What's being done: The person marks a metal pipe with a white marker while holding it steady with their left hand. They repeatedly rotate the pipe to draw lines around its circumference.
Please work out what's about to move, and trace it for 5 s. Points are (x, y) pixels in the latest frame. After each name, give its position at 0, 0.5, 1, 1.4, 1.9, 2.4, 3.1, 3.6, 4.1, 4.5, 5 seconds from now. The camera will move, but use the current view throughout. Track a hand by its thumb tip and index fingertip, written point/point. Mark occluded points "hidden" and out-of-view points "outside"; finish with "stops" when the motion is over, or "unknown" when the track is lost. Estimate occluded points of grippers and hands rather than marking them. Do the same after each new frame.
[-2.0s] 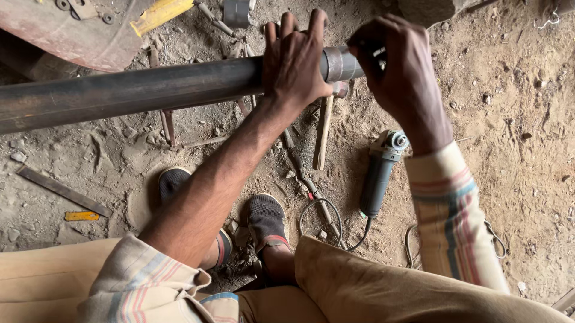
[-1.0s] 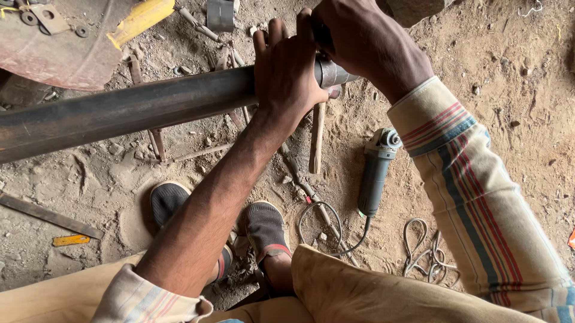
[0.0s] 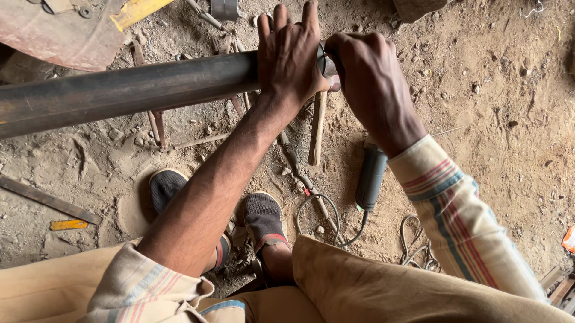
long dark metal pipe: (184, 83) (185, 81) (185, 79) (176, 77) (125, 76) (141, 72) (147, 81) (177, 83) (175, 90) (178, 92) (180, 93)
metal guide ring: (327, 61) (328, 53) (329, 53) (326, 53) (321, 51) (321, 51) (321, 51) (326, 58) (330, 62) stops
thin white chalk marker: hidden hidden hidden (368, 125) (347, 132) (326, 139) (348, 101) (371, 61) (327, 48) hidden hidden
left hand: (339, 77)/outside (323, 70)/outside (308, 46)/outside (331, 87)/outside (131, 98)/(95, 30) (67, 118)/(50, 66) (162, 103)/(93, 1) (327, 85)/(311, 28) (325, 86)/(309, 39) (331, 85)/(313, 31) (328, 93)/(306, 41)
right hand: (332, 51)/(330, 50) (332, 68)/(330, 68) (329, 79)/(324, 72) (368, 128)/(365, 125) (349, 185)/(351, 176) (329, 142)/(331, 135) (353, 125)/(354, 118) (381, 60)/(377, 56) (333, 39)/(330, 44) (316, 33)/(321, 41) (323, 34)/(319, 29)

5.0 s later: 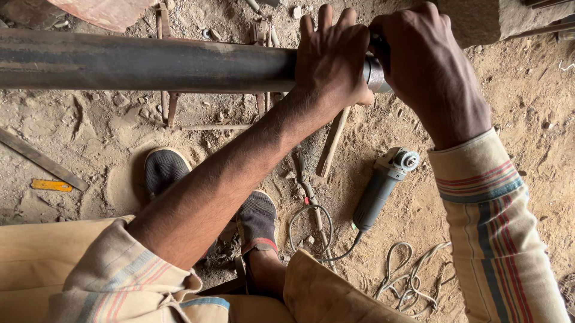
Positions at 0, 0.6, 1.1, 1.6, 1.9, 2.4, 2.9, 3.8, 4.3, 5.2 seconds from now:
long dark metal pipe: (205, 67) (206, 63) (201, 57) (182, 34) (169, 29) (174, 30) (198, 50) (222, 62) (219, 60) (211, 63)
metal guide ring: (375, 74) (374, 66) (373, 67) (376, 63) (376, 63) (376, 63) (376, 63) (371, 70) stops
thin white chalk marker: hidden hidden hidden (349, 185) (347, 177) (342, 174) (385, 159) (394, 139) (402, 81) hidden
left hand: (360, 102)/(352, 42) (370, 89)/(360, 34) (369, 97)/outside (67, 79)/(62, 13) (56, 67)/(40, 18) (40, 27)/(15, 14) (327, 88)/(331, 9) (360, 92)/(355, 43) stops
right hand: (379, 42)/(377, 35) (378, 72)/(377, 75) (403, 131)/(398, 128) (350, 195)/(351, 187) (350, 182)/(348, 175) (347, 181)/(346, 175) (389, 168)/(391, 160) (399, 147)/(402, 138) (410, 87)/(408, 85) (379, 45)/(380, 40)

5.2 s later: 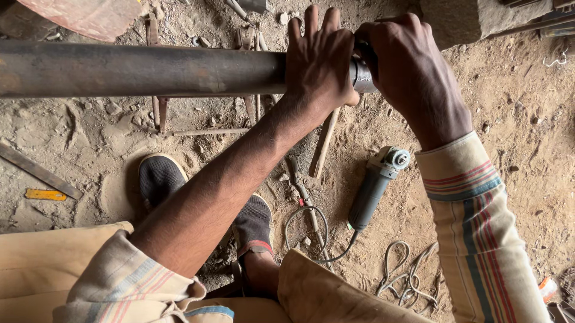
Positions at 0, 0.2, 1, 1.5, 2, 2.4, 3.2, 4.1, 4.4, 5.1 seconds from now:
long dark metal pipe: (202, 72) (202, 71) (203, 65) (181, 51) (168, 40) (169, 45) (208, 67) (196, 72) (200, 71) (204, 68)
metal guide ring: (361, 75) (360, 75) (359, 70) (361, 62) (361, 62) (361, 62) (356, 71) (359, 78) (360, 78) (362, 72)
thin white chalk marker: hidden hidden hidden (346, 188) (352, 179) (361, 169) (366, 158) hidden hidden (360, 90)
left hand: (349, 95)/(341, 45) (345, 96)/(339, 46) (341, 86)/(341, 23) (114, 84)/(117, 14) (108, 50)/(95, 26) (142, 81)/outside (346, 95)/(345, 39) (351, 99)/(349, 39) (351, 97)/(347, 46) (349, 82)/(351, 38)
right hand: (364, 49)/(364, 45) (364, 53)/(365, 53) (376, 90)/(375, 83) (348, 200)/(350, 189) (357, 188)/(357, 179) (363, 180)/(364, 171) (369, 166)/(372, 158) (358, 47)/(361, 52) (361, 47)/(360, 51) (366, 93)/(365, 89)

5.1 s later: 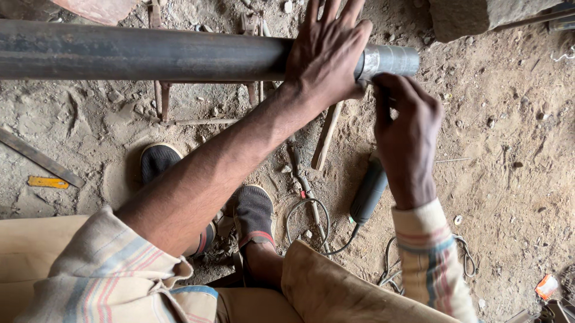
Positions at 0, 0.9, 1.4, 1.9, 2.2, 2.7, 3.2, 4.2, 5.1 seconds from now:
long dark metal pipe: (208, 57) (205, 44) (209, 46) (211, 46) (212, 46) (213, 46) (214, 45) (213, 44) (195, 52)
metal guide ring: (370, 63) (341, 50) (338, 51) (340, 51) (342, 50) (343, 52) (345, 52) (345, 52) (352, 60)
thin white chalk marker: (368, 81) (346, 182) (344, 184) (342, 183) (343, 183) (344, 182) (342, 180) (348, 180) hidden
left hand: (356, 73)/(359, 28) (335, 75)/(339, 19) (333, 75)/(335, 24) (338, 75)/(341, 15) (339, 76)/(341, 20) (339, 76)/(341, 21) (345, 77)/(347, 19) (343, 80)/(344, 23) (354, 91)/(340, 11)
right hand: (375, 84)/(374, 80) (347, 187)/(348, 182) (345, 190)/(346, 185) (344, 188)/(344, 183) (345, 189)/(346, 183) (346, 188)/(346, 183) (343, 187)/(344, 181) (350, 184)/(352, 178) (372, 24)/(366, 25)

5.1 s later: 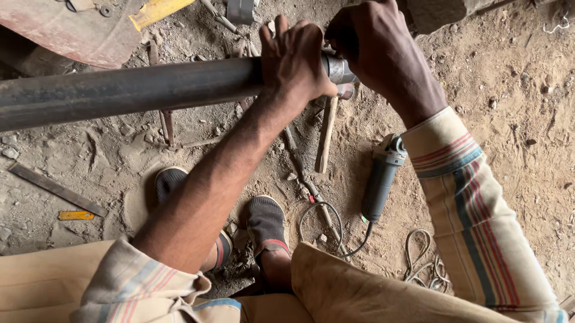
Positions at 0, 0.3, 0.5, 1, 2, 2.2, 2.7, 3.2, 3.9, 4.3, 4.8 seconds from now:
long dark metal pipe: (190, 84) (192, 87) (191, 87) (195, 85) (200, 81) (206, 81) (211, 79) (205, 77) (206, 73) (188, 77) (155, 71)
thin white chalk marker: hidden hidden hidden hidden (343, 78) (339, 115) (333, 183) (331, 179) (338, 183) (340, 186) (344, 175)
left hand: (342, 97)/(316, 26) (341, 98)/(315, 35) (344, 97)/(319, 40) (345, 99)/(319, 34) (337, 89)/(318, 48) (334, 94)/(318, 41) (322, 87)/(310, 43) (328, 90)/(315, 42) (322, 89)/(309, 38) (209, 109)/(198, 26) (64, 119)/(45, 95)
right hand: (343, 35)/(338, 37) (340, 38)/(339, 35) (337, 39)/(338, 36) (335, 45)/(335, 40) (349, 84)/(348, 76) (364, 130)/(362, 125) (337, 189)/(337, 181) (335, 184)/(335, 176) (342, 190)/(341, 182) (343, 192)/(343, 186) (348, 183)/(350, 176)

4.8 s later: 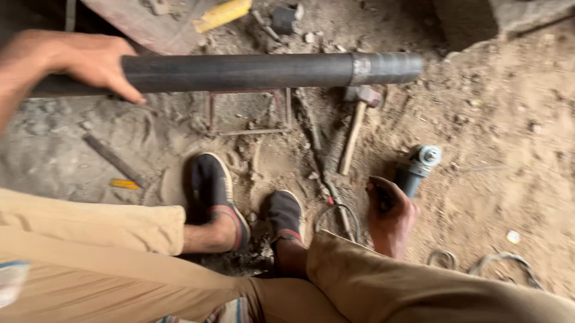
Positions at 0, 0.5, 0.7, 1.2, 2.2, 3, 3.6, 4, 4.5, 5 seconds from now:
long dark metal pipe: (211, 73) (224, 75) (222, 74) (222, 75) (224, 82) (222, 86) (230, 84) (231, 83) (233, 78) (236, 73)
metal guide ring: (360, 69) (360, 69) (360, 69) (360, 69) (370, 75) (377, 77) (373, 76) (373, 70) (367, 71) (361, 69)
thin white chalk marker: (368, 180) (354, 185) (355, 177) (371, 174) (368, 54) (382, 44) (384, 55) (385, 62) (386, 71) (376, 200)
left hand: (137, 104)/(126, 85) (144, 85)/(124, 71) (139, 71)/(123, 71) (257, 91)/(244, 30) (369, 105)/(352, 58) (366, 91)/(351, 50) (362, 89)/(349, 55) (359, 61)/(355, 51) (369, 98)/(354, 47) (210, 91)/(210, 41)
right hand: (371, 187)/(374, 182) (358, 191)/(358, 187) (358, 181)/(359, 177) (373, 179)/(376, 173) (373, 47)/(370, 51) (374, 51)/(372, 47) (367, 60)/(368, 63) (361, 77)/(364, 78) (393, 74)/(390, 74) (379, 205)/(380, 197)

